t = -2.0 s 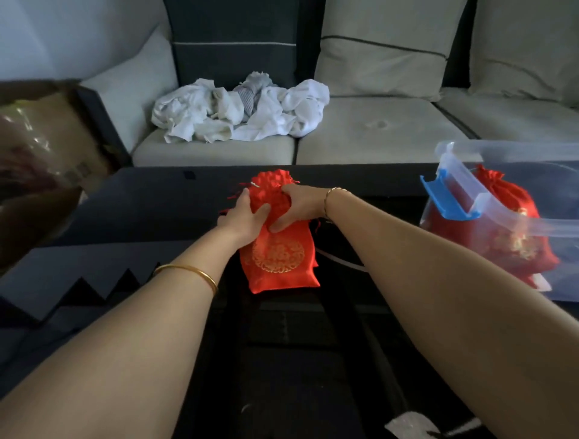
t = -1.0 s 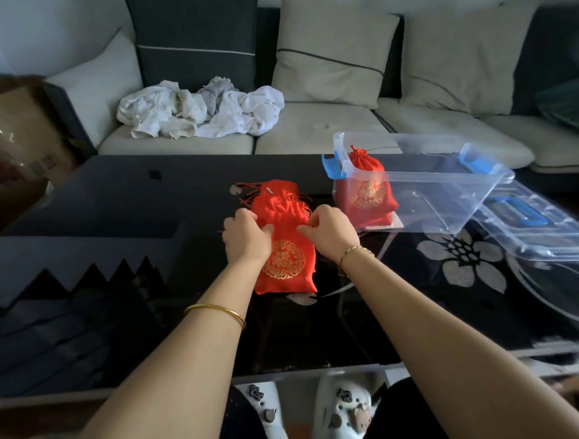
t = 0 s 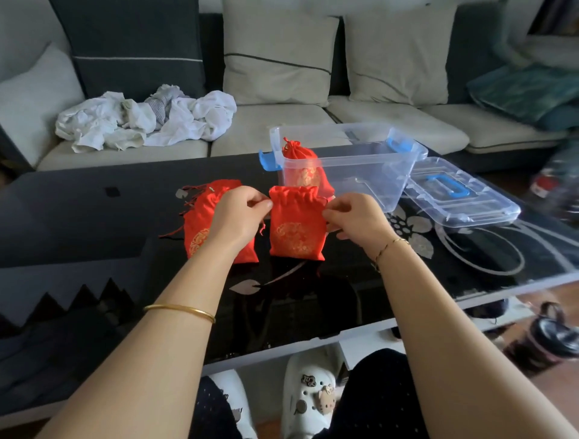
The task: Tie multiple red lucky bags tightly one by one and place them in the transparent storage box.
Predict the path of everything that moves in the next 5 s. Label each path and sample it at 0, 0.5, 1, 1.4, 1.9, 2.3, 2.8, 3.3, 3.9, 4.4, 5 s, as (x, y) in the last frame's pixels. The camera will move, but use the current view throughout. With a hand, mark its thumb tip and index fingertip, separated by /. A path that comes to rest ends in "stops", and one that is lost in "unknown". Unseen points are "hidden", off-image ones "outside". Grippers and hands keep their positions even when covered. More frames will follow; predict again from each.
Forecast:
red drawstring lucky bag: (297, 224) (301, 224) (300, 226) (298, 224) (292, 232) (293, 240) (293, 246) (291, 244) (286, 242) (280, 250) (287, 235)
left hand: (267, 197)/(270, 204) (265, 195)/(268, 199) (245, 187)/(255, 201) (227, 183)/(240, 197) (254, 134)/(277, 157) (315, 177)/(315, 186) (311, 173)/(317, 177) (299, 168)/(308, 169) (287, 182)/(306, 166) (286, 173)/(299, 157) (260, 173)/(273, 181)
right hand: (324, 213)/(324, 213) (332, 211)/(329, 214) (345, 200)/(342, 205) (350, 192)/(352, 198) (354, 154)/(343, 168) (313, 140)/(306, 166) (312, 159)/(296, 183) (320, 163)/(317, 173) (306, 182)/(290, 182) (287, 190)/(280, 193) (326, 167)/(328, 181)

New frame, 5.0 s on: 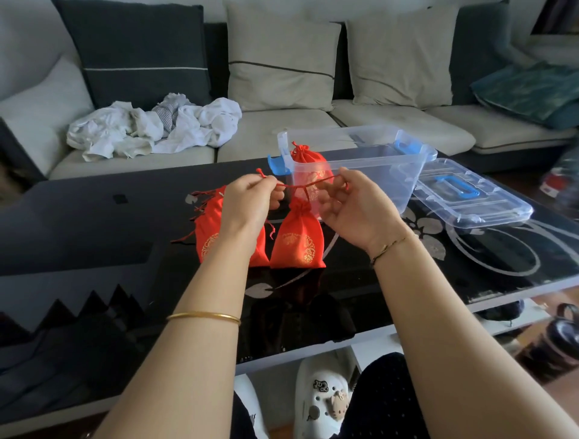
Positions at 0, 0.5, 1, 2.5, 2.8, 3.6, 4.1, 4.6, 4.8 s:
red drawstring lucky bag: (299, 238) (298, 237) (300, 248) (300, 247) (301, 243) (306, 234) (314, 193) (352, 144) (343, 163)
left hand: (271, 177)/(284, 185) (264, 184)/(273, 189) (314, 194)/(312, 205) (290, 191)/(298, 182) (304, 196)/(304, 189) (286, 196)/(292, 211) (309, 147)/(314, 152) (313, 117)/(322, 112) (305, 118)/(315, 115)
right hand: (336, 170)/(339, 184) (341, 190)/(338, 199) (318, 152)/(305, 175) (301, 199)/(305, 203) (304, 197)/(307, 200) (320, 202)/(316, 201) (326, 183)/(329, 184) (367, 135)/(359, 135) (350, 150)/(352, 155)

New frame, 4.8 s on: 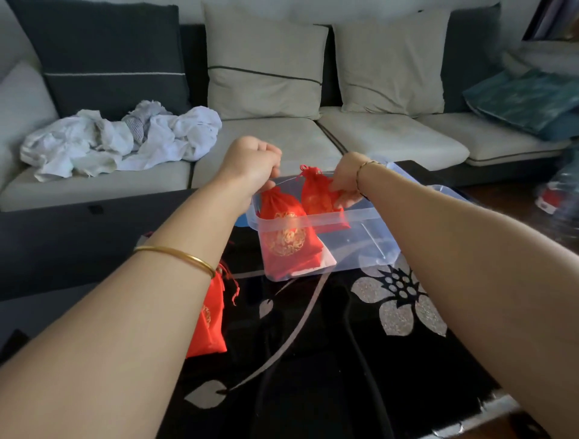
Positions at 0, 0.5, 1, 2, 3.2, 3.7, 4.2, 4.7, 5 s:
red drawstring lucky bag: (323, 201) (324, 220) (279, 369) stops
red drawstring lucky bag: (208, 315) (208, 315) (182, 311) (251, 308) (238, 325) (242, 327) (248, 323) (241, 360) (245, 358)
left hand: (271, 159)/(282, 156) (209, 190)/(220, 185) (155, 310)/(141, 305) (225, 299)/(227, 290) (157, 275)/(178, 279) (148, 288)/(166, 306) (131, 271)/(143, 283) (257, 302)/(264, 280) (249, 269)/(256, 288)
right hand: (331, 188)/(334, 194) (331, 163)/(329, 161) (204, 310)/(209, 307) (287, 298)/(286, 270) (302, 274)/(301, 282) (311, 274)/(311, 289) (330, 271)/(328, 278) (256, 232)/(247, 262) (260, 228)/(245, 264)

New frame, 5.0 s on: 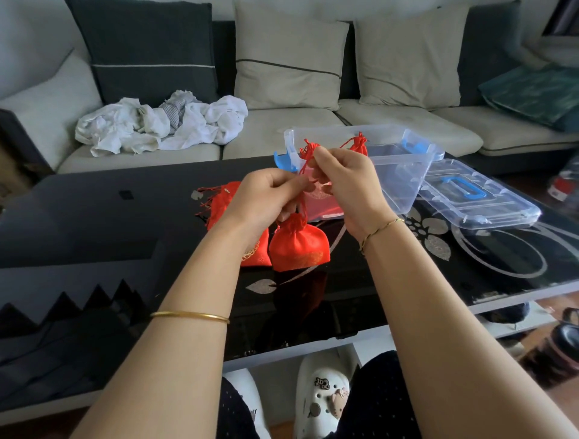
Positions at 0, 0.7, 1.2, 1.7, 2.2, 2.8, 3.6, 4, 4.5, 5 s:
red drawstring lucky bag: (299, 245) (301, 244) (295, 240) (294, 240) (297, 237) (294, 253) (296, 247) (297, 231) (292, 236) (311, 238)
left hand: (306, 176)/(308, 194) (297, 176)/(305, 182) (292, 170)/(300, 181) (294, 191)/(300, 182) (295, 187)/(304, 173) (296, 178)/(297, 162) (291, 181)/(292, 172) (276, 169)/(291, 173) (251, 175)/(268, 189) (310, 202)/(309, 208)
right hand: (315, 147)/(306, 168) (310, 172)/(305, 192) (319, 165)/(314, 182) (298, 197)/(307, 222) (304, 199)/(294, 197) (296, 191)/(288, 196) (308, 182)/(299, 192) (335, 169)/(314, 175) (344, 200)/(332, 201) (318, 155)/(306, 173)

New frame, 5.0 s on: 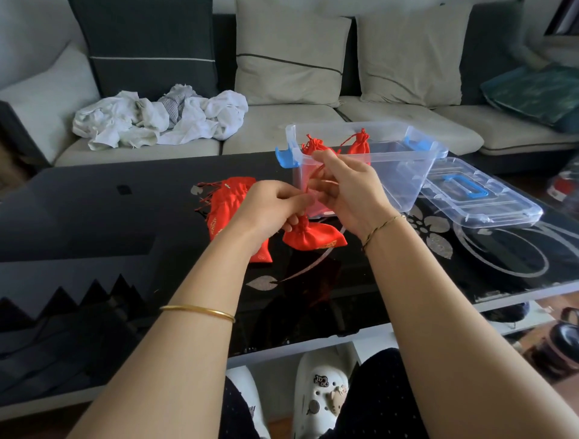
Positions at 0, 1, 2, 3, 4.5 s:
red drawstring lucky bag: (313, 234) (292, 233) (312, 231) (369, 121) (362, 166)
left hand: (313, 198)/(311, 204) (287, 191)/(292, 192) (293, 184)/(291, 190) (355, 112)/(354, 104) (221, 222)/(212, 225)
right hand: (321, 149)/(309, 169) (294, 197)/(292, 195) (310, 198)/(310, 199) (372, 110)/(369, 111) (262, 231)/(265, 235)

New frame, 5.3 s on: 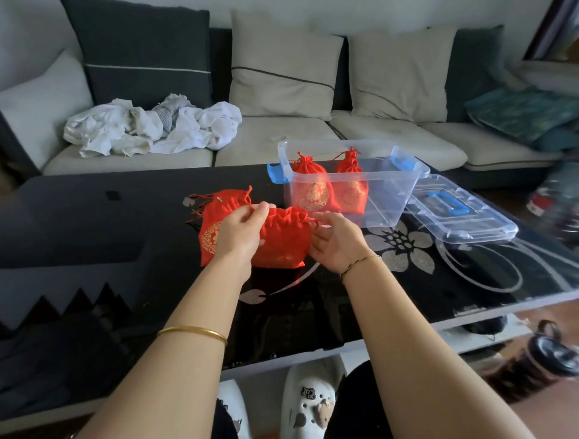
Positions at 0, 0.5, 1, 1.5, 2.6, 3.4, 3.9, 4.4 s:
red drawstring lucky bag: (280, 238) (278, 239) (272, 239) (274, 239) (283, 262) (276, 258) (279, 267) (280, 270)
left hand: (263, 199)/(275, 203) (253, 195)/(262, 197) (223, 199)/(239, 208) (212, 202)/(224, 221) (297, 192)/(304, 210) (287, 208)/(296, 198) (284, 199)/(293, 168) (285, 199)/(294, 191)
right hand: (317, 217)/(308, 217) (307, 227)/(308, 228) (317, 223)/(316, 220) (326, 214)/(317, 225) (316, 176)/(300, 191) (300, 204)/(295, 221) (285, 208)/(279, 210) (298, 197)/(290, 211)

